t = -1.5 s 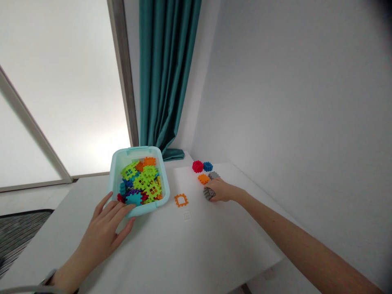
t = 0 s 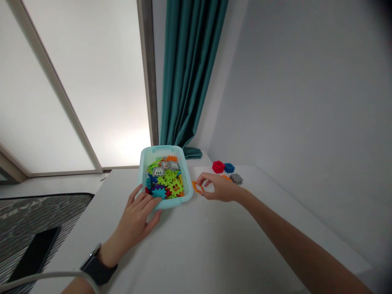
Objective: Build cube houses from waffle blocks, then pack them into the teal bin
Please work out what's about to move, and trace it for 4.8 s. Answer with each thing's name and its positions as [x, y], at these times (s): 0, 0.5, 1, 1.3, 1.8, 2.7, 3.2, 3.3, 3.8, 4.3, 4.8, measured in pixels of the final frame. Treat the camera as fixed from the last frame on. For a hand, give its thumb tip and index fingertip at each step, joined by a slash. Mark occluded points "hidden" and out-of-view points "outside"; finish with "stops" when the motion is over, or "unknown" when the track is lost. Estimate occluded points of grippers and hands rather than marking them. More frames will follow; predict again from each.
orange square frame piece: [198, 188] [164, 198] [164, 198] [164, 198] [164, 198] [164, 198] [164, 198] [164, 198] [164, 198] [164, 198] hidden
small white door panel: [208, 214] [208, 214] [209, 214] [217, 202] [175, 201] [175, 201] [175, 201] [175, 201] [175, 201] hidden hidden
stack of orange waffle blocks: [227, 177] [227, 177] [227, 177] [227, 177] [227, 177] [222, 179] [216, 185] [217, 179] [166, 190] stops
single orange waffle block: hidden hidden hidden hidden hidden hidden [213, 195] [213, 195] [213, 195] [211, 193] [181, 190]
left hand: [159, 209]/[162, 203] [159, 211]/[163, 204] [163, 214]/[167, 208] [165, 215]/[168, 209] [165, 217]/[168, 210] [165, 217]/[169, 210] [165, 216]/[169, 211] [164, 216]/[169, 211] stops
right hand: [201, 194]/[198, 188] [196, 178]/[193, 176] [210, 220]/[209, 213] [214, 204]/[216, 204] [199, 177]/[196, 172] [222, 183]/[223, 180] [217, 189]/[218, 188] [219, 184]/[219, 184] [188, 166]/[185, 161] [212, 199]/[211, 196] [189, 188]/[188, 186]

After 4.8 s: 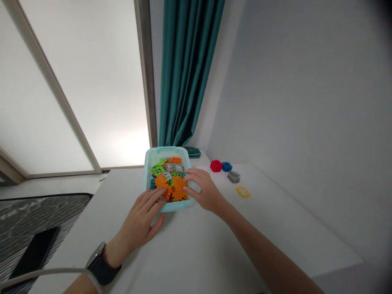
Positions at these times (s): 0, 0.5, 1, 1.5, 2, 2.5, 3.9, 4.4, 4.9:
single orange waffle block: [179, 188] [180, 196] [180, 196] [180, 196] [180, 196] [180, 196] [180, 196] [180, 196] hidden
small stack of red waffle blocks: [216, 164] [216, 164] [213, 163] [210, 167] [215, 191] [183, 163] [166, 166] stops
stack of red waffle blocks: [216, 168] [216, 168] [213, 166] [210, 171] [212, 199] [212, 199] [212, 175] [175, 179] [180, 188]
right hand: [187, 186]/[186, 184] [217, 174]/[218, 165] [210, 169]/[213, 162] [209, 173]/[208, 168] [212, 195]/[207, 186] [175, 168]/[170, 153] [214, 172]/[206, 173] [177, 179]/[172, 166] [222, 187]/[220, 180]

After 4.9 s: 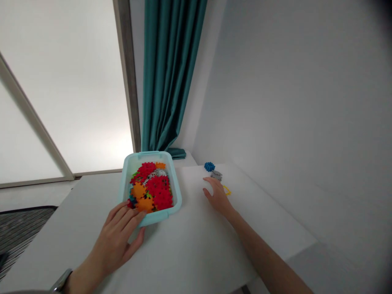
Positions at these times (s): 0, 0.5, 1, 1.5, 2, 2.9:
stack of gray waffle blocks: [216, 176] [215, 177] [197, 177] [146, 177] stops
yellow square frame piece: [227, 190] [227, 190] [227, 190] [227, 190] [222, 192] [200, 198]
right hand: [205, 189]/[204, 181] [213, 181]/[214, 177] [197, 181]/[198, 178] [157, 182]/[149, 174] [223, 197]/[218, 188] [201, 207]/[199, 199]

